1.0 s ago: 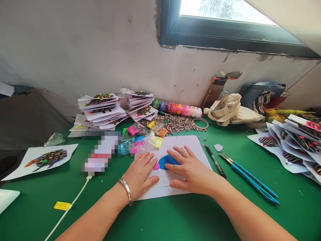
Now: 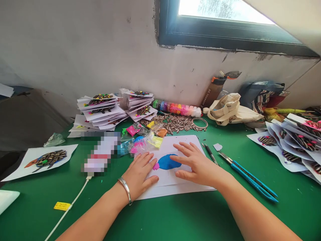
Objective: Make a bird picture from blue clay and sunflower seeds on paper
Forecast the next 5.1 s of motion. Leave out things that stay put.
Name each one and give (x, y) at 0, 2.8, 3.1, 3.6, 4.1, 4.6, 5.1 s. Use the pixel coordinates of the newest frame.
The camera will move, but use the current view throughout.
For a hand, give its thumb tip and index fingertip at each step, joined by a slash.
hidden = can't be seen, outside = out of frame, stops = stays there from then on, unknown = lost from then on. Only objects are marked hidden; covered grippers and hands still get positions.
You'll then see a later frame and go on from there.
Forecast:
small plastic bag of dark brown clay: (143, 131) (143, 131) (143, 131) (143, 131) (143, 131) (141, 134) (162, 156)
right hand: (177, 176)/(171, 161) (169, 163)/(162, 155) (180, 155)/(173, 152) (170, 141)/(164, 141) (145, 132)/(146, 132) (148, 130)/(145, 132) (168, 150)/(167, 156)

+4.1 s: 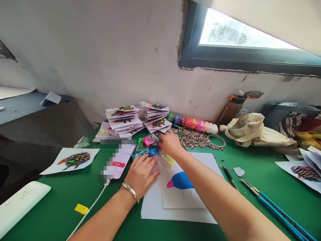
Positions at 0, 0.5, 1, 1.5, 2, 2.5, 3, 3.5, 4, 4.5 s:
small plastic bag of dark brown clay: (159, 142) (158, 145) (182, 174) (178, 172) (178, 178) (178, 179) (178, 181) (178, 179) (176, 175) (176, 175)
left hand: (156, 171)/(156, 161) (154, 159)/(151, 145) (185, 169)/(180, 165) (181, 168)/(177, 168) (185, 175)/(181, 177) (184, 174)/(180, 176) (186, 176)/(180, 178) (188, 177)/(180, 175) (181, 174)/(177, 169) (183, 173)/(178, 171)
right hand: (160, 143)/(161, 143) (165, 143)/(162, 144) (188, 167)/(186, 174) (189, 168)/(189, 178) (186, 173)/(191, 180) (191, 168)/(192, 184) (187, 173)/(190, 182) (189, 170)/(196, 185) (185, 183)/(183, 183) (184, 180)/(185, 188)

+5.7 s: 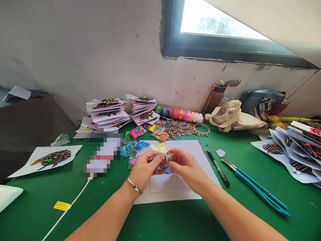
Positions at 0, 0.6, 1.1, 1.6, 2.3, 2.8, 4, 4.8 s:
small plastic bag of dark brown clay: (161, 161) (163, 164) (163, 167) (164, 166) (165, 167) (165, 165) (164, 162) (163, 162)
left hand: (166, 154)/(164, 156) (169, 158)/(166, 162) (169, 161)/(170, 164) (169, 160)/(169, 166) (170, 161)/(170, 171) (169, 160)/(170, 167) (170, 160)/(167, 161) (168, 161)/(163, 161)
right hand: (168, 164)/(167, 156) (171, 155)/(168, 164) (170, 164)/(172, 167) (169, 159)/(172, 168) (168, 161)/(174, 169) (169, 160)/(172, 167) (171, 157)/(173, 163) (170, 159)/(172, 170)

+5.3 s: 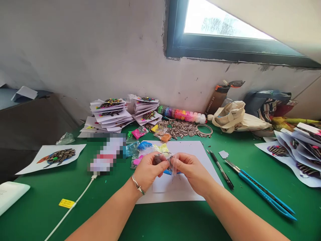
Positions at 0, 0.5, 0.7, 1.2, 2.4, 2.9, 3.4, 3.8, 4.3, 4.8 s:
small plastic bag of dark brown clay: (165, 161) (165, 162) (166, 163) (166, 164) (158, 159) (158, 158) (157, 156) (158, 156) (158, 157) (155, 153)
left hand: (172, 162)/(165, 164) (174, 163)/(167, 164) (174, 164)/(167, 164) (174, 164)/(169, 163) (168, 158)/(165, 157) (166, 157)/(163, 156) (167, 156)/(162, 155) (168, 155)/(162, 155) (172, 160)/(164, 157) (167, 154)/(159, 152)
right hand: (172, 159)/(175, 170) (171, 161)/(175, 172) (171, 161)/(175, 173) (171, 163)/(176, 171) (174, 167)/(173, 166) (173, 166)/(171, 164) (173, 165)/(175, 162) (172, 166)/(171, 164) (171, 167)/(169, 168) (173, 165)/(176, 167)

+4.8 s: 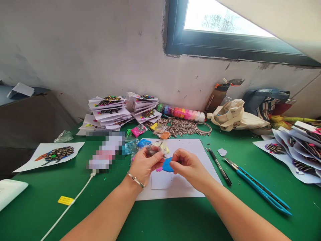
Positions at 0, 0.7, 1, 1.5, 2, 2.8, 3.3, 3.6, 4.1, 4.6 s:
small plastic bag of dark brown clay: (154, 150) (136, 141) (131, 147) stops
small pinch of dark brown clay: (172, 161) (176, 153) (177, 153) (178, 151) (175, 153) (178, 151) (178, 151) (167, 155) (169, 159) (169, 160)
small bag of yellow clay: (164, 147) (164, 147) (163, 147) (149, 141) stops
clear bag of light pink clay: (134, 159) (134, 159) (134, 161) (131, 169) stops
small bag of blue clay: (144, 143) (144, 143) (146, 141) (134, 137) stops
left hand: (166, 152)/(158, 150) (140, 141)/(134, 129) (162, 161)/(164, 151) (163, 159)/(165, 151) (170, 176)/(166, 154) (167, 176)/(161, 155) (163, 155)/(162, 152) (168, 153)/(175, 156) (173, 161)/(173, 163) (173, 162)/(170, 166)
right hand: (172, 163)/(175, 165) (178, 150)/(176, 155) (178, 150)/(174, 151) (179, 149)/(175, 150) (175, 151)/(174, 153) (177, 151)/(176, 150) (178, 148)/(175, 148) (175, 159)/(166, 155) (170, 160)/(162, 155) (171, 160)/(168, 158)

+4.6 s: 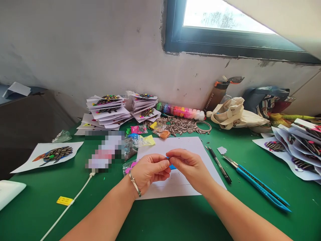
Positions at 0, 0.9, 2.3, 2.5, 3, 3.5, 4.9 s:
left hand: (172, 161)/(169, 165) (172, 160)/(169, 163) (172, 160)/(168, 165) (172, 161)/(168, 164) (172, 160)/(168, 165) (172, 159)/(167, 164) (167, 154)/(163, 158)
right hand: (171, 159)/(167, 156) (172, 161)/(168, 162) (172, 162)/(167, 165) (173, 163)/(168, 166) (172, 162)/(167, 166) (172, 162)/(169, 165) (173, 158)/(171, 161)

